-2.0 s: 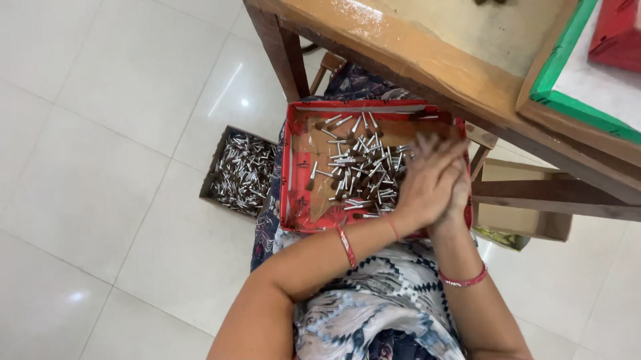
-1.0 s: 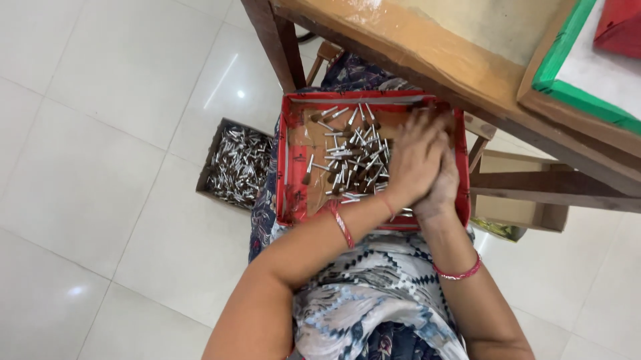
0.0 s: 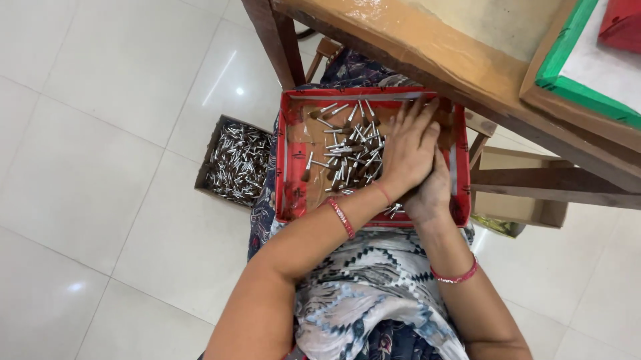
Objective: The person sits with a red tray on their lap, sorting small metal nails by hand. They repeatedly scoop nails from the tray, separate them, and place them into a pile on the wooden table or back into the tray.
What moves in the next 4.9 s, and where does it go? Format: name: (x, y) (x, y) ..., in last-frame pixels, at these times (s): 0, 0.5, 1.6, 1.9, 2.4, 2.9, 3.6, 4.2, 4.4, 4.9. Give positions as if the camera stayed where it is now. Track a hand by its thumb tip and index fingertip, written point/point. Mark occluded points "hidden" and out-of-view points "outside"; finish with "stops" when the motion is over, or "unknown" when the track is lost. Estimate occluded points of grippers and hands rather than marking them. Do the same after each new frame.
left hand: (438, 122)/(435, 98) (437, 125)/(436, 98) (439, 132)/(444, 110) (434, 121)/(439, 99) (447, 136)/(451, 115) (433, 127)/(437, 107) (432, 127)/(437, 107) (428, 123)/(431, 101) (429, 129)/(433, 110) (437, 139)/(447, 122)
right hand: (438, 146)/(421, 126) (439, 142)/(420, 122) (454, 125)/(429, 102) (460, 140)/(428, 110) (469, 127)/(439, 101) (464, 130)/(439, 112) (459, 130)/(437, 110) (461, 130)/(435, 115) (458, 137)/(432, 118) (465, 140)/(445, 118)

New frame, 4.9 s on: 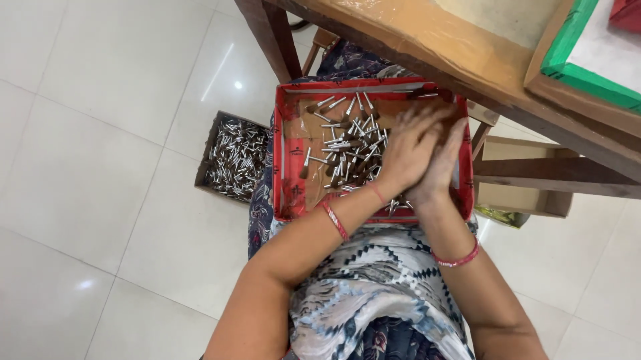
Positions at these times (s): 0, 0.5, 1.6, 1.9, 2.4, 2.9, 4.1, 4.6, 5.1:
left hand: (438, 126)/(449, 108) (444, 138)/(454, 118) (430, 124)/(435, 104) (423, 114)/(425, 91) (426, 117)/(428, 100) (439, 137)/(443, 121) outside outside outside
right hand: (467, 127)/(447, 104) (472, 121)/(425, 101) (460, 121)/(422, 115) (454, 120)/(414, 113) (453, 124)/(418, 117) (461, 127)/(416, 115) (407, 218)/(406, 185) unknown

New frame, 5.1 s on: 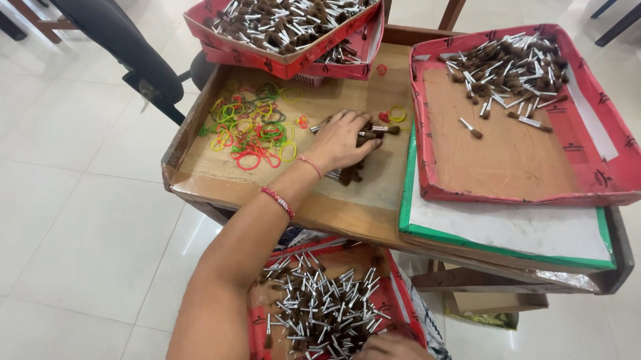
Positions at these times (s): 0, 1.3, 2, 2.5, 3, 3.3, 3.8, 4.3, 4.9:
bundle of brush heads with silver ferrules: (346, 169) (347, 180) (338, 177) (343, 174) (332, 170) (329, 166) (336, 164) (328, 164) (339, 161)
stack of brush heads with silver ferrules: (363, 133) (356, 145) (349, 144) (350, 138) (340, 136) (343, 130) (345, 129) (331, 130) (347, 152)
left hand: (378, 144)/(368, 116) (298, 145)/(302, 128) (341, 133)/(342, 119) (312, 132)/(316, 125) (324, 129)/(326, 122) (311, 154)/(316, 138) (332, 142)/(333, 129) (299, 131)/(305, 115) (231, 204)/(259, 194)
right hand: outside/(362, 350) (369, 121)/(369, 112) (365, 120)/(374, 107) (375, 133)/(375, 125) (344, 160)/(353, 133) (320, 174)/(330, 142) (384, 146)/(379, 130) (341, 149)/(353, 126) (334, 182)/(334, 157)

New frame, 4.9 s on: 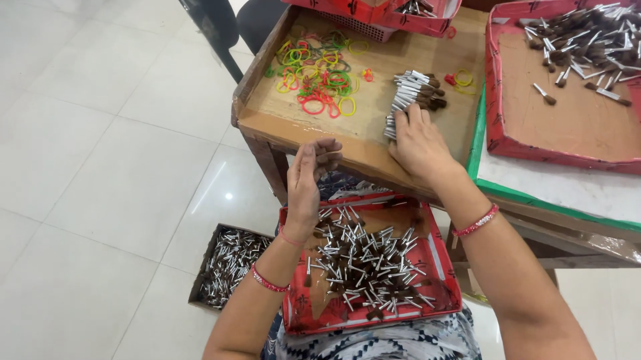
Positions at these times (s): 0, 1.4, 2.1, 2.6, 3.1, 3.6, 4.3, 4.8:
bundle of brush heads with silver ferrules: (403, 124) (367, 225) (357, 229) (371, 236) (369, 233) (374, 231) (376, 239) (381, 239)
left hand: (307, 147)/(330, 142) (389, 247)/(397, 198) (330, 197)/(350, 188) (380, 224)/(381, 203) (374, 217)/(376, 198) (380, 217)/(379, 198) (374, 217)/(376, 197) (380, 219)/(380, 199)
right hand: (395, 144)/(400, 119) (370, 216)/(359, 210) (371, 214)/(354, 209) (378, 223)/(366, 204) (377, 215)/(364, 199) (380, 216)/(368, 201) (379, 217)/(362, 204) (385, 216)/(367, 203)

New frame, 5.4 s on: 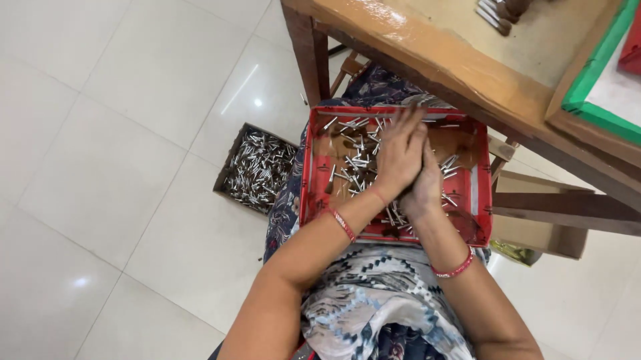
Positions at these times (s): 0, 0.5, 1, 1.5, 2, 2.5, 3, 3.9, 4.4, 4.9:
bundle of brush heads with silver ferrules: (414, 155) (419, 154) (426, 163) (419, 162) (424, 166) (430, 168) (435, 170) (433, 165) (426, 170) (431, 171)
left hand: (431, 139)/(434, 116) (436, 135)/(436, 113) (423, 123)/(422, 100) (421, 123)/(422, 102) (427, 128)/(429, 108) (444, 147)/(448, 126) (437, 140)/(442, 121) (448, 145)/(454, 122) (440, 140)/(438, 118) (447, 147)/(451, 127)
right hand: (434, 139)/(416, 123) (441, 137)/(422, 118) (441, 141)/(428, 120) (436, 143)/(422, 124) (443, 147)/(428, 128) (449, 145)/(432, 128) (451, 152)/(436, 130) (452, 149)/(434, 128) (440, 152)/(424, 135) (447, 155)/(427, 137)

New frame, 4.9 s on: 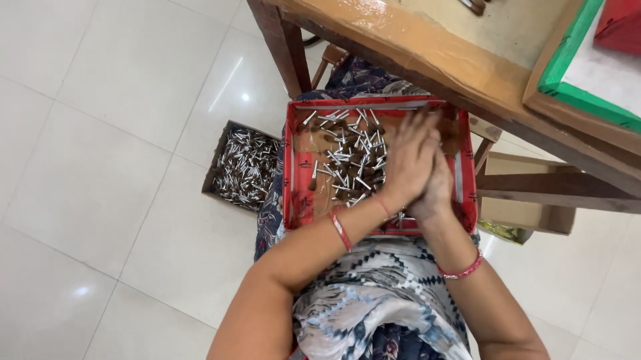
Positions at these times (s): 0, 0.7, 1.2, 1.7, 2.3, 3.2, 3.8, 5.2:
bundle of brush heads with silver ferrules: (424, 162) (421, 160) (419, 159) (420, 153) (417, 155) (406, 161) (378, 155) (376, 162)
left hand: (438, 137)/(440, 116) (443, 142)/(445, 117) (440, 136)/(445, 114) (437, 127)/(440, 104) (431, 122)/(433, 99) (416, 139)/(419, 118) (390, 125)/(392, 102) (364, 124)/(365, 100)
right hand: (439, 145)/(417, 128) (446, 150)/(428, 132) (440, 138)/(421, 121) (437, 133)/(419, 115) (435, 133)/(413, 114) (418, 138)/(400, 119) (392, 136)/(371, 125) (383, 136)/(362, 121)

